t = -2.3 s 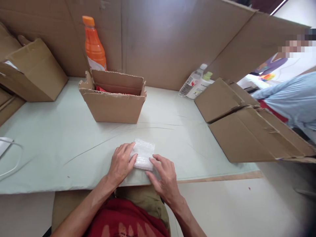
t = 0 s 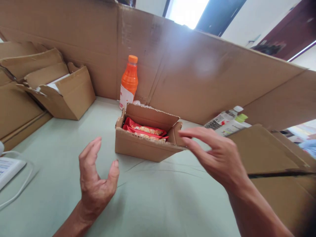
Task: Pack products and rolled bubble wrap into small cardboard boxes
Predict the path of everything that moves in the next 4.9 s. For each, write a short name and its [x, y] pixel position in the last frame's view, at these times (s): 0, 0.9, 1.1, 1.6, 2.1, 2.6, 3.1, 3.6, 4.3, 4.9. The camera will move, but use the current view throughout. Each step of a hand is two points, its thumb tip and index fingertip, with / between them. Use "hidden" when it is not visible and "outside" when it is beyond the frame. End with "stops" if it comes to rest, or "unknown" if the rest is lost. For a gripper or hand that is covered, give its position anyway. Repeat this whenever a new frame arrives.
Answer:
cardboard box with red snack packets: [147, 135] [90, 128] [70, 123] [72, 120] [74, 120] [78, 121] [80, 118] [86, 124] [72, 121] [54, 120]
white power bank: [9, 171] [9, 171] [9, 171] [9, 171] outside outside outside outside stops
left hand: [115, 162]/[101, 143] [62, 169]/[31, 154] [46, 169]/[5, 158] [43, 171]/[4, 162] [1, 179]/outside outside [5, 167]/outside [27, 178]/[9, 160] [39, 173]/[15, 157] [75, 179]/[70, 159]
right hand: [181, 141]/[176, 140] [108, 144]/[110, 131] [86, 136]/[90, 120] [77, 131]/[84, 114] [81, 137]/[88, 120] [82, 138]/[87, 120] [79, 135]/[84, 119] [81, 130]/[85, 121] [68, 127]/[72, 115] [64, 177]/[58, 166]

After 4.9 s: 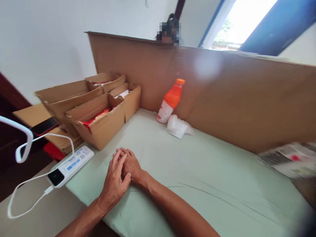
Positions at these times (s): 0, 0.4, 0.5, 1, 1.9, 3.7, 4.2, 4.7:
cardboard box with white carton: hidden outside outside outside [232, 196] [222, 170] stops
bubble wrap roll: hidden hidden hidden hidden hidden [166, 197] [176, 228] outside
left hand: [127, 171]/[127, 154] [166, 177]/[164, 168] [172, 176]/[170, 167] [174, 177]/[171, 167] [177, 210]/[176, 179] [155, 190]/[154, 185] [157, 210]/[155, 195] [178, 218]/[181, 201]
right hand: [116, 166]/[112, 157] [215, 203]/[212, 190] [255, 224]/[249, 211] outside [253, 230]/[246, 212] outside/[219, 210] outside/[195, 223] outside

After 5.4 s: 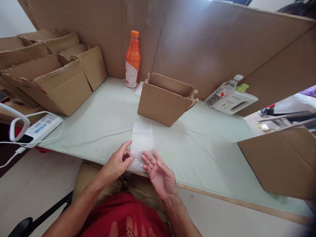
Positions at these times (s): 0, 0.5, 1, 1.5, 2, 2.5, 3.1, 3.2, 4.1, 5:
cardboard box with white carton: [165, 100] [165, 100] [165, 100] [165, 100] [165, 100] [165, 100] [165, 100] [165, 100] [165, 100] [126, 112]
bubble wrap roll: [141, 146] [140, 147] [138, 148] [137, 150] [133, 159] [145, 162] [196, 97] [197, 84] hidden hidden
left hand: [132, 159]/[132, 142] [129, 163]/[133, 148] [130, 156]/[132, 145] [129, 153]/[131, 144] [129, 158]/[122, 144] [138, 168]/[137, 147] [142, 117]/[135, 102] [144, 114]/[136, 99] [142, 116]/[138, 106] [114, 123]/[105, 114]
right hand: [157, 161]/[153, 150] [148, 169]/[141, 164] [147, 168]/[142, 160] [145, 165]/[141, 157] [143, 163]/[141, 156] [152, 158]/[154, 155] [209, 98]/[210, 95] [209, 86]/[212, 82] [201, 95]/[199, 95] [145, 158]/[145, 137]

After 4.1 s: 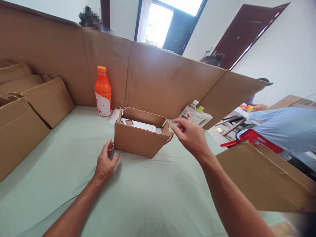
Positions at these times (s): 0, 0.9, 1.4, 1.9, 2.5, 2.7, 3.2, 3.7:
cardboard box with white carton: [141, 134] [92, 161] [101, 156] [79, 114] [64, 102] stops
cardboard box with purple-white packs: [264, 178] [264, 178] [264, 178] [264, 178] [264, 178] [264, 178] [264, 178] [254, 179]
left hand: [117, 153]/[112, 139] [74, 179]/[61, 165] [73, 173]/[66, 159] unknown
right hand: [172, 128]/[170, 126] [125, 220]/[122, 185] [125, 180]/[124, 165] [86, 139]/[93, 129] [72, 147]/[73, 139] [74, 182]/[75, 166] [165, 188]/[162, 177] [252, 161]/[263, 171]

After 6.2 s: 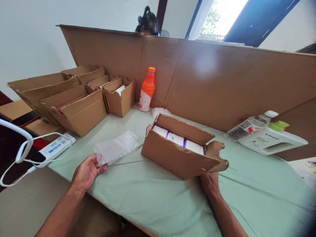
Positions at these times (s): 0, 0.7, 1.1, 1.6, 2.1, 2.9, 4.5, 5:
bubble wrap sheet: [116, 148] [110, 159] [121, 207] [144, 195] [143, 193] [141, 192] [211, 133] [176, 145]
left hand: [97, 156]/[101, 152] [91, 170]/[91, 165] [84, 201]/[89, 196] [123, 181]/[120, 185] [137, 191]/[143, 183] [125, 172]/[127, 159] [165, 135]/[168, 128] unknown
right hand: [198, 158]/[196, 161] [155, 197]/[151, 190] [148, 219]/[147, 187] [183, 212]/[181, 203] [158, 202]/[155, 197] [163, 196]/[166, 190] [257, 169]/[253, 154] [206, 160]/[200, 160]

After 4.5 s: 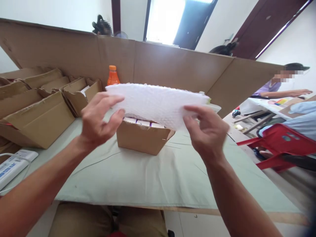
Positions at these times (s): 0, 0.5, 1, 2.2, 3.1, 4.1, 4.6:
cardboard box with purple-white packs: [143, 137] [143, 137] [143, 137] [63, 123] [61, 116] stops
bubble wrap sheet: [156, 105] [144, 126] [146, 123] [59, 118] hidden hidden hidden
right hand: [181, 120]/[178, 112] [164, 130]/[162, 132] [179, 122]/[174, 125] [89, 140]/[86, 130] [147, 151]/[150, 145] [216, 192]/[220, 188] [219, 195]/[222, 188]

